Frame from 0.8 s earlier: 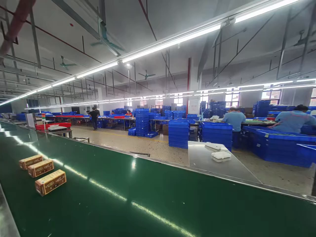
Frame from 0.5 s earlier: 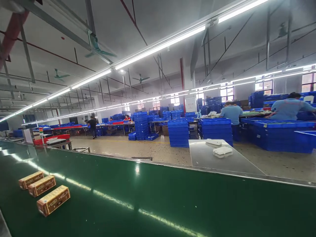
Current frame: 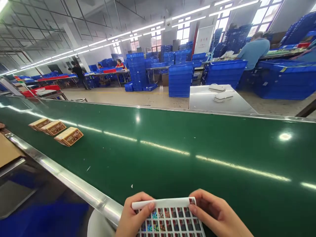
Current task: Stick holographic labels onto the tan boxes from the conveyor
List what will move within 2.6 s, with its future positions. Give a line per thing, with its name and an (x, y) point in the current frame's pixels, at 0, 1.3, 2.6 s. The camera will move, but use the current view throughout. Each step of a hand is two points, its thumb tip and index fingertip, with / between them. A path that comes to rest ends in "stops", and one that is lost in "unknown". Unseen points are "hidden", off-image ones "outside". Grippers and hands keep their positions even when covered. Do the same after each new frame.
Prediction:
sheet of holographic labels: (169, 221) (171, 222) (179, 223)
small holographic label: (192, 201) (192, 198) (191, 174)
left hand: (157, 202)/(155, 211) (157, 200)/(155, 216) (149, 195)/(149, 209)
right hand: (189, 204)/(189, 212) (195, 200)/(190, 196) (198, 194)/(194, 176)

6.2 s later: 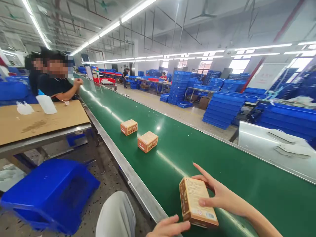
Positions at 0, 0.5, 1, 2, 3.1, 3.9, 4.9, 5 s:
sheet of holographic labels: outside outside outside outside (191, 227) outside outside outside
tan printed box: (197, 201) (214, 198) (235, 208) outside outside outside hidden hidden
tan printed box: (148, 142) (148, 142) (148, 142) (148, 142) (191, 169) (212, 182) (243, 209) (243, 209)
small holographic label: hidden (223, 201) (242, 217) hidden hidden hidden hidden hidden
small holographic label: hidden hidden hidden (227, 225) (203, 161) (218, 177) (246, 196) (246, 196)
small holographic label: hidden hidden hidden hidden hidden hidden (197, 217) (201, 208)
right hand: (200, 197)/(196, 164) (229, 198)/(220, 193) (245, 212)/(241, 219) outside (205, 164)/(205, 164) (219, 179)/(219, 183) (208, 222)/(204, 224) (209, 205)/(207, 209)

